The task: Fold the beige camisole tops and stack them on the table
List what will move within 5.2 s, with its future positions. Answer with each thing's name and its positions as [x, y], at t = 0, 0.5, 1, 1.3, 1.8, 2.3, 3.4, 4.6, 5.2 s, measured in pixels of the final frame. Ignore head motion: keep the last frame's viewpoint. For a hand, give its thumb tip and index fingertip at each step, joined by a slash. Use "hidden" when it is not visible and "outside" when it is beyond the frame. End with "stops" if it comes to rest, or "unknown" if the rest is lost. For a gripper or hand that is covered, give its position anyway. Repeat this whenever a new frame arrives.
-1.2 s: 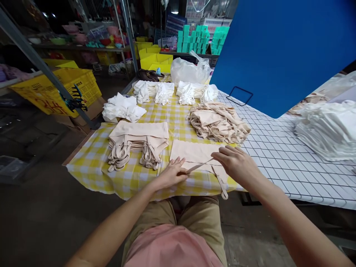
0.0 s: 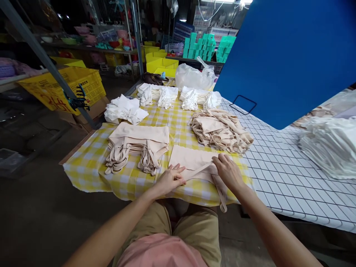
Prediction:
left hand: [185, 182]/[187, 186] [185, 182]/[187, 186] [197, 165]/[199, 166] [195, 164]/[196, 167] [193, 165]/[195, 168] [189, 167]/[188, 168] [188, 165]/[188, 166] [183, 165]/[189, 160] [180, 150]/[175, 148]
right hand: [217, 162]/[214, 163] [216, 160]/[211, 161] [198, 164]/[197, 165] [196, 166]/[197, 166] [196, 166]/[197, 169] [197, 167]/[198, 166] [193, 165]/[189, 164] [195, 205]/[187, 198] [224, 159]/[228, 161]

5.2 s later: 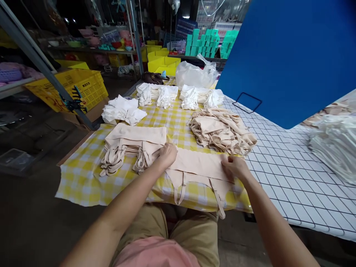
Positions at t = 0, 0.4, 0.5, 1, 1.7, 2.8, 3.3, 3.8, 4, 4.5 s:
beige camisole top: [199, 165] [199, 166] [200, 166] [219, 133] [200, 186] [205, 126] [156, 108] [100, 127] [128, 138] [136, 137]
left hand: [177, 151]/[172, 149] [174, 151]/[175, 148] [175, 150]/[175, 149] [184, 116]/[181, 118] [162, 190]/[172, 188] [156, 93]/[156, 104] [117, 82]/[121, 93] [72, 97]/[76, 103] [112, 122]/[110, 127] [117, 124]/[118, 129]
right hand: [223, 161]/[227, 164] [223, 159]/[227, 164] [224, 158]/[227, 163] [260, 131]/[261, 133] [237, 211]/[231, 210] [285, 108]/[283, 115] [222, 82]/[229, 95] [154, 104]/[161, 114] [160, 127]/[163, 133] [162, 128]/[163, 133]

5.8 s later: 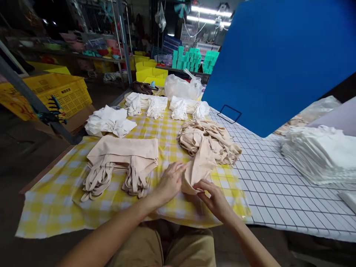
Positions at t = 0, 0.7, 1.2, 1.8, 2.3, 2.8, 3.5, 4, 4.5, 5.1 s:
beige camisole top: [199, 168] [241, 210] [290, 252] [210, 189] [205, 187] [195, 196] [177, 209] [218, 213] [239, 246] [193, 181]
left hand: [178, 178]/[189, 166] [208, 188]/[201, 196] [246, 248]/[238, 232] [199, 172]/[194, 167] [202, 159]/[196, 173] [198, 160]/[187, 174] [198, 144]/[170, 154] [144, 154]/[130, 156] [163, 177]/[143, 176] [171, 163]/[169, 156]
right hand: [198, 191]/[194, 192] [274, 253]/[264, 247] [355, 259]/[342, 227] [228, 182]/[221, 159] [228, 170]/[221, 155] [217, 182]/[211, 175] [202, 222]/[203, 218] [290, 196]/[274, 188] [279, 198]/[271, 197] [213, 168]/[210, 168]

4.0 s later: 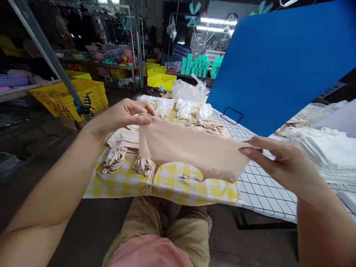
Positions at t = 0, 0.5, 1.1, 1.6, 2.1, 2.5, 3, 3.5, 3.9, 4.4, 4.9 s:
beige camisole top: [192, 150] [207, 176] [191, 167] [192, 170] [193, 169] [193, 169] [188, 167] [187, 167] [189, 167] [192, 167] [189, 166]
left hand: [153, 121]/[144, 127] [164, 140]/[151, 141] [174, 152]/[172, 146] [177, 169]/[176, 158] [179, 168]/[177, 157] [185, 170]/[183, 160] [220, 199]/[217, 179] [219, 199]/[217, 179] [235, 201]/[234, 191] [231, 194]/[227, 205] [200, 178]/[199, 178]
right hand: [243, 151]/[240, 153] [244, 161]/[244, 166] [210, 158]/[207, 159] [214, 172]/[212, 163] [215, 172]/[213, 164] [213, 208]/[210, 215] [218, 219]/[216, 232] [269, 240]/[269, 249] [257, 207]/[252, 211] [226, 195]/[220, 190] [216, 184]/[215, 182]

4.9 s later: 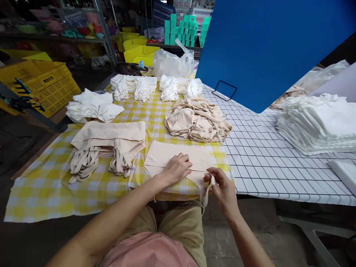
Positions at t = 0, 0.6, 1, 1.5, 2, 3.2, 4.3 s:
left hand: [190, 170]/[190, 169] [191, 165]/[190, 166] [191, 165]/[190, 167] [189, 166]/[190, 167] [185, 173]/[192, 169] [152, 191]/[163, 185] [175, 178]/[178, 194]
right hand: [208, 176]/[206, 173] [199, 166]/[193, 167] [198, 166]/[192, 166] [195, 166]/[193, 165] [210, 201]/[204, 194] [162, 211]/[166, 223] [177, 176]/[176, 180]

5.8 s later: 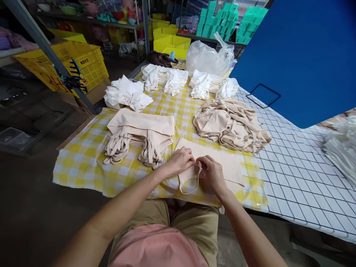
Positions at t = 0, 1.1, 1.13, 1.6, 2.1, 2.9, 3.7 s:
beige camisole top: [209, 159] [210, 165] [209, 164] [208, 165] [210, 164] [209, 176] [215, 178]
left hand: [195, 163]/[193, 165] [183, 166]/[194, 167] [183, 166]/[194, 167] [183, 142]/[179, 138] [185, 141]/[184, 143] [173, 175]/[179, 178] [174, 164]/[181, 165]
right hand: [202, 164]/[195, 164] [193, 210]/[187, 197] [191, 215]/[186, 199] [237, 161]/[239, 164] [245, 159]/[245, 165] [248, 204]/[239, 198] [265, 195]/[256, 191]

